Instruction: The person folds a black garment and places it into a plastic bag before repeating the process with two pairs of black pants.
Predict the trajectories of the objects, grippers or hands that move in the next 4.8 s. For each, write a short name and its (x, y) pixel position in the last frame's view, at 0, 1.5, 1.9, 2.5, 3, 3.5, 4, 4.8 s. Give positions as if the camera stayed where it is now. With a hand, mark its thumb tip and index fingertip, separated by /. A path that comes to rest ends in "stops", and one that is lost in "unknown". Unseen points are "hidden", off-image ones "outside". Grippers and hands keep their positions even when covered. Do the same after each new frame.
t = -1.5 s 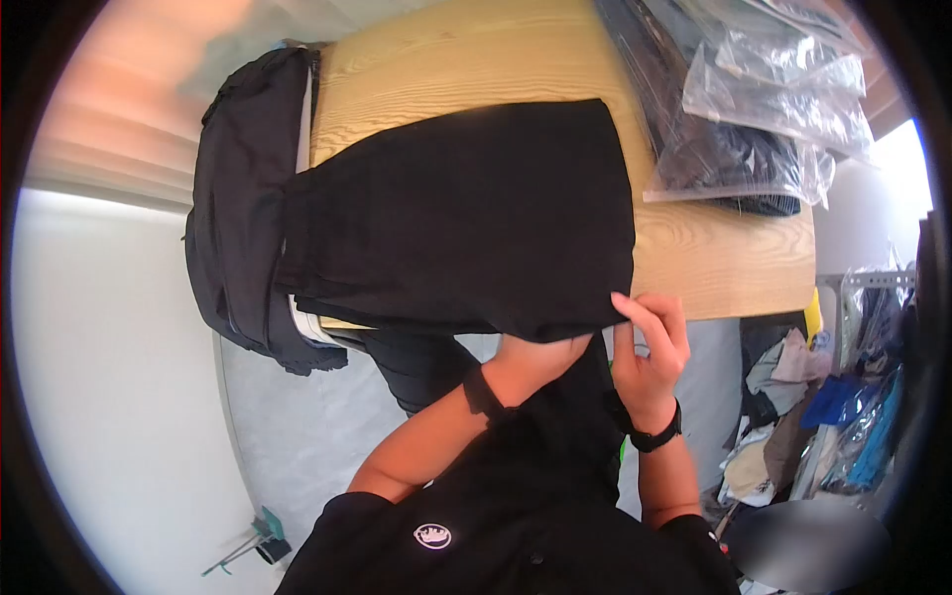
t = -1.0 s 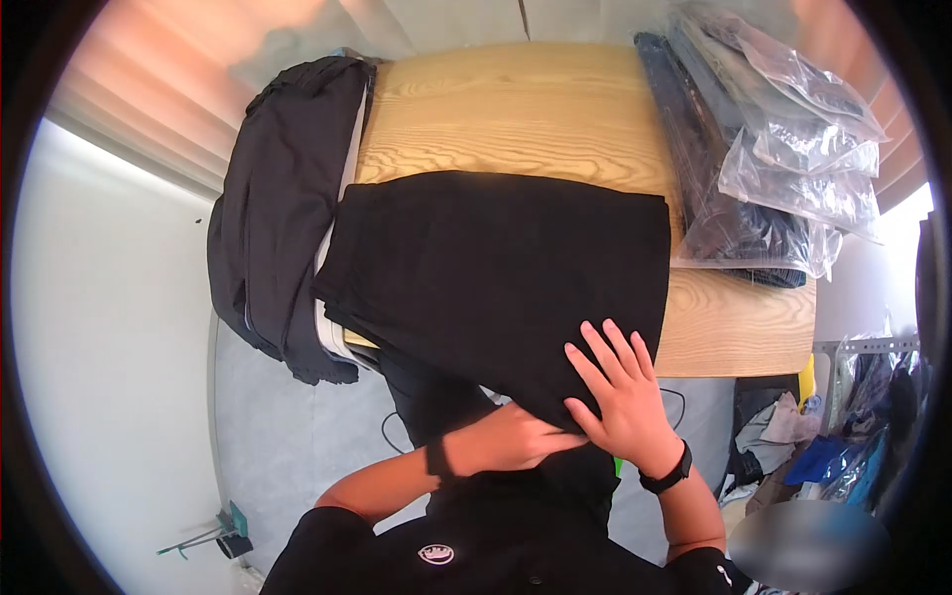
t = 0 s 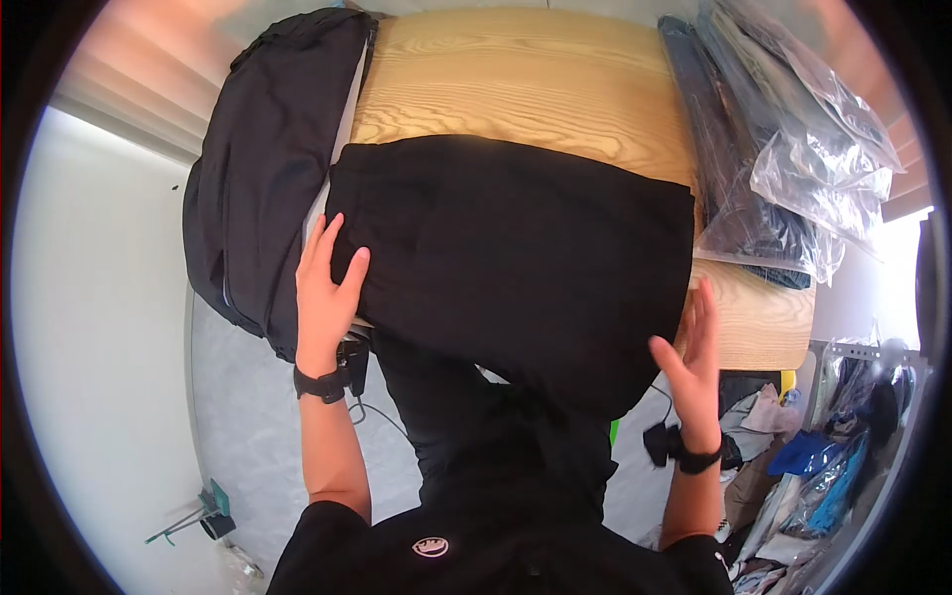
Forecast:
black pants: (513, 260) (514, 290) (450, 271) (390, 238) (467, 280) (467, 289) (477, 281) (482, 262)
left hand: (364, 250)/(345, 212) (373, 268)/(342, 217) (344, 333)/(351, 261) (340, 295)/(297, 272) (371, 294)/(354, 291) (362, 295)/(371, 290) (377, 217)/(394, 227) (373, 208)/(391, 171)
right hand: (653, 341)/(697, 280) (631, 375)/(598, 353) (528, 332)/(600, 225) (453, 153)/(465, 103) (591, 300)/(622, 262) (606, 268)/(616, 268) (600, 225)/(592, 205) (621, 223)/(614, 158)

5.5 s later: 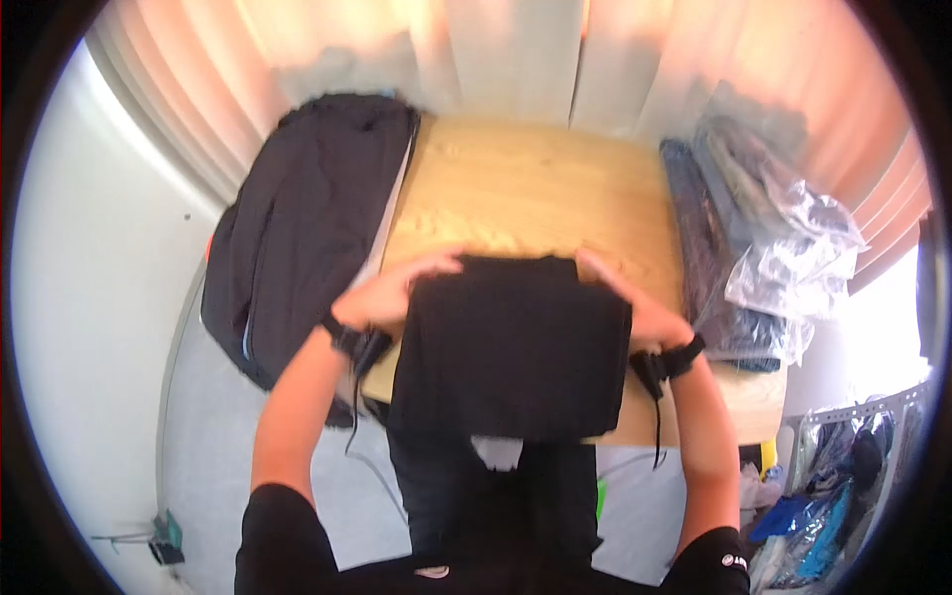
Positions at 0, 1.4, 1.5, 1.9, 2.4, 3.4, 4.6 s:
black pants: (510, 350) (507, 313) (507, 316) stops
left hand: (446, 309)/(466, 269) (432, 256)/(446, 238) (409, 248)/(418, 229) (421, 250)/(427, 266) (404, 246)/(417, 244) (410, 249)/(418, 235) (393, 243)/(402, 233)
right hand: (592, 323)/(582, 257) (585, 260)/(579, 234) (599, 262)/(595, 238) (609, 260)/(616, 283) (613, 252)/(612, 262) (608, 255)/(607, 248) (625, 258)/(623, 242)

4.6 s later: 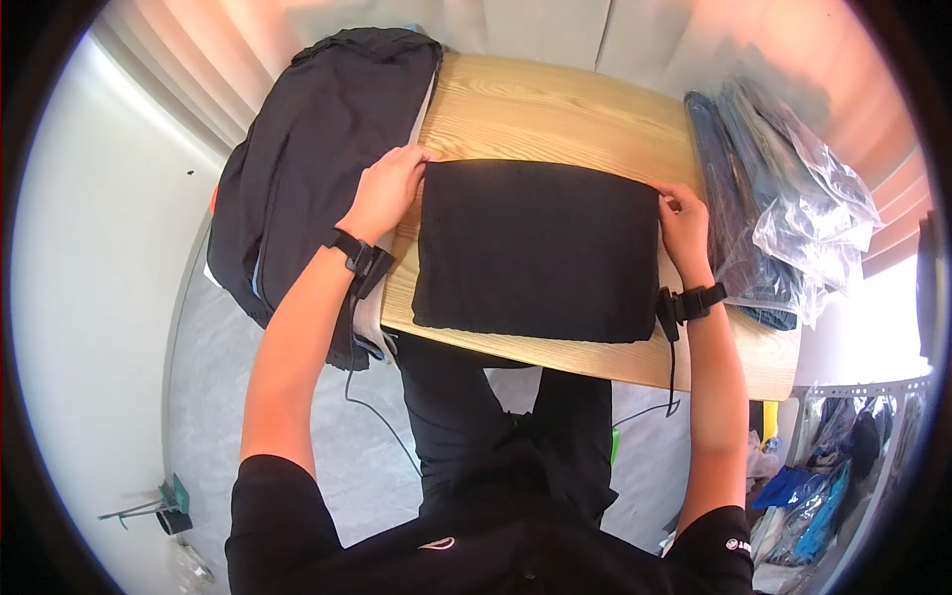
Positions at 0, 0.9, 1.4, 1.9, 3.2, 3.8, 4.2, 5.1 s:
black pants: (538, 250) (540, 251) (539, 251) (566, 308) (566, 308) (565, 302) (568, 299) (578, 300)
left hand: (422, 166)/(431, 156) (502, 242)/(491, 167) (506, 211)/(489, 161) (522, 303)/(503, 245) (524, 204)/(506, 205) (517, 201)/(499, 199) (466, 256)/(468, 241) (538, 413)/(555, 387)
right hand: (657, 195)/(655, 181) (574, 267)/(589, 199) (586, 241)/(602, 181) (582, 362)/(618, 304) (642, 212)/(642, 222) (640, 197)/(632, 200) (665, 332)/(677, 284) (637, 403)/(650, 407)

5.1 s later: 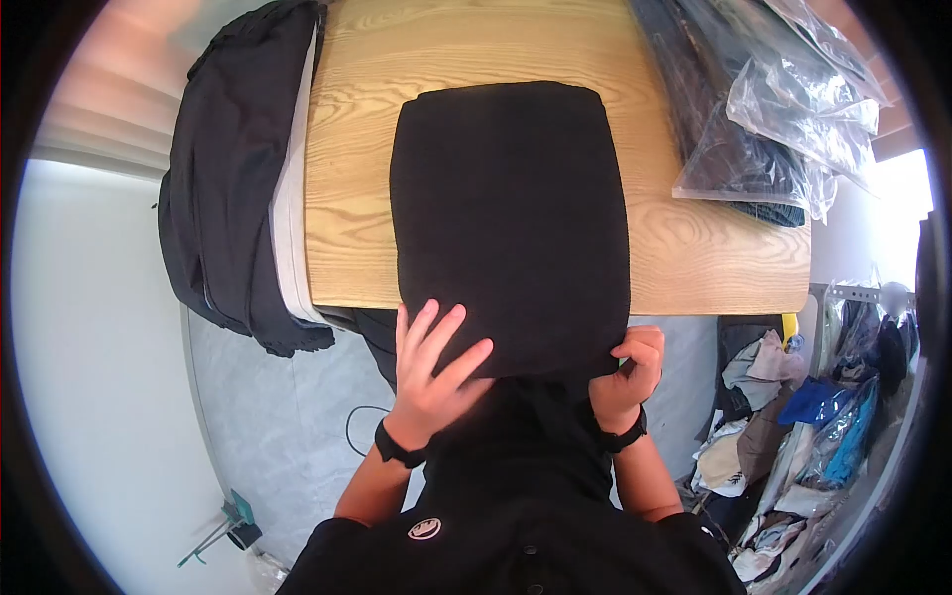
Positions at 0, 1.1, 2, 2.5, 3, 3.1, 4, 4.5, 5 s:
black pants: (512, 226) (503, 221) (510, 222) (543, 209) (533, 214) (529, 213) (515, 284) (483, 350) (559, 506)
clear plastic bag: hidden hidden hidden hidden hidden hidden (566, 95) (462, 92) (462, 92)
left hand: (485, 370)/(487, 343) (424, 281)/(396, 220) (430, 212)/(418, 155) (415, 184)/(416, 148) (401, 194)/(405, 165) (397, 196)/(404, 167) (447, 349)/(422, 287) (425, 429)/(438, 363) (468, 498)/(520, 469)
right hand: (607, 341)/(618, 349) (601, 302)/(642, 221) (705, 253)/(722, 196) unknown

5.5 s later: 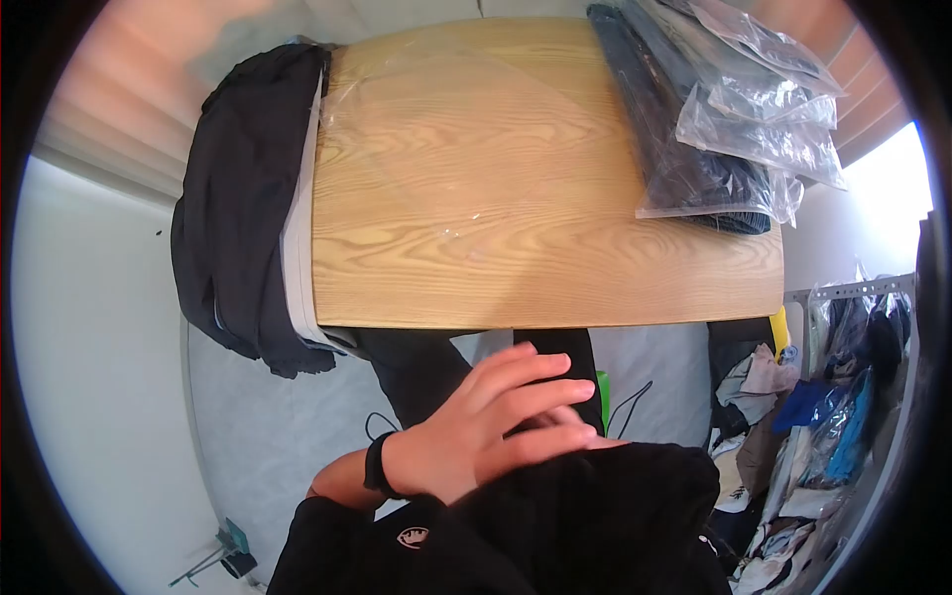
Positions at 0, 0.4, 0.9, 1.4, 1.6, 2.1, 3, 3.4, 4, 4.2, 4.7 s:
black pants: (595, 509) (620, 507) (600, 511) (579, 499) (553, 398) (585, 338) (597, 278) (606, 184) (513, 177) (501, 185) (492, 179)
clear plastic bag: (446, 137) (446, 137) (457, 135) (476, 128) (533, 142) (549, 184) (590, 212) (608, 150) (529, 145) (517, 158) (503, 155)
left hand: (538, 449)/(587, 425) (582, 463)/(625, 435) (517, 190)/(514, 164) (499, 171)/(497, 163) (517, 167)/(521, 159) (498, 340)/(526, 328) (499, 335)/(552, 330) (483, 311)/(496, 277) (459, 257)/(455, 243) (436, 255)/(426, 236) (419, 254)/(435, 238)
right hand: (565, 435)/(539, 371) (615, 426)/(574, 365) (631, 430)/(583, 378) (635, 417)/(571, 382) (623, 401)/(553, 383) (635, 349)/(562, 336) (652, 326)/(585, 307) (642, 214)/(618, 195) (521, 159)/(599, 109) (522, 280)/(558, 193) (520, 243)/(470, 197)

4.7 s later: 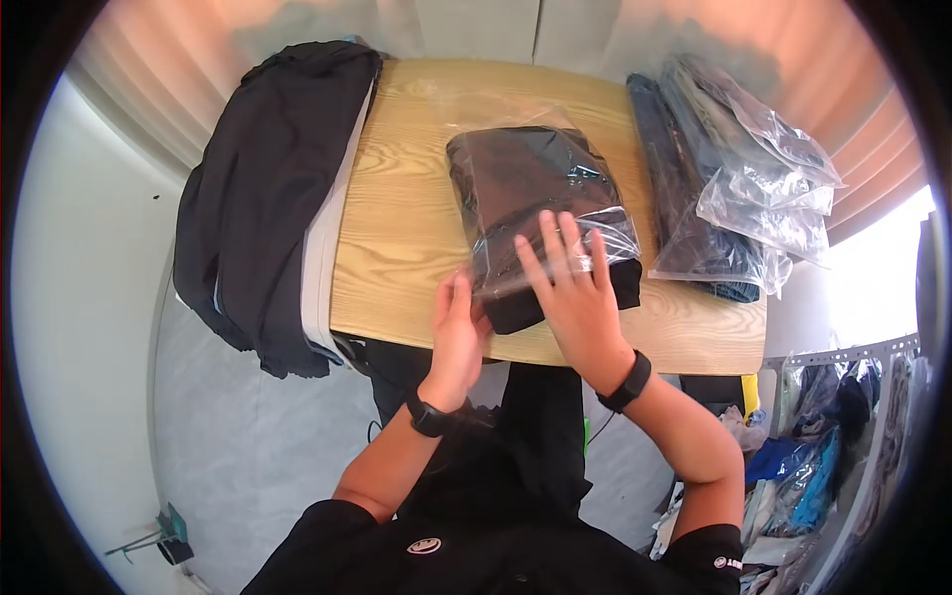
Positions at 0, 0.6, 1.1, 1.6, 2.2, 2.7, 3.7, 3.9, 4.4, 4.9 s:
black pants: (543, 223) (546, 219) (560, 234) (559, 227) (572, 193) (542, 240) (812, 78) (767, 100) (743, 87) (715, 80)
clear plastic bag: (535, 201) (546, 199) (557, 216) (556, 211) (575, 197) (547, 240) (803, 74) (761, 98) (736, 88) (707, 84)
left hand: (457, 278)/(472, 266) (484, 271)/(485, 255) (474, 279)/(497, 265) (498, 294)/(507, 276) (595, 360)/(590, 313) (510, 351)/(547, 311) (482, 310)/(474, 284) stops
right hand: (554, 285)/(525, 235) (580, 308)/(580, 235) (558, 332)/(555, 268) (580, 298)/(578, 233) (613, 272)/(631, 231) (587, 297)/(565, 284) (836, 135)/(842, 108) (797, 104)/(792, 99) (802, 141)/(795, 124) unknown

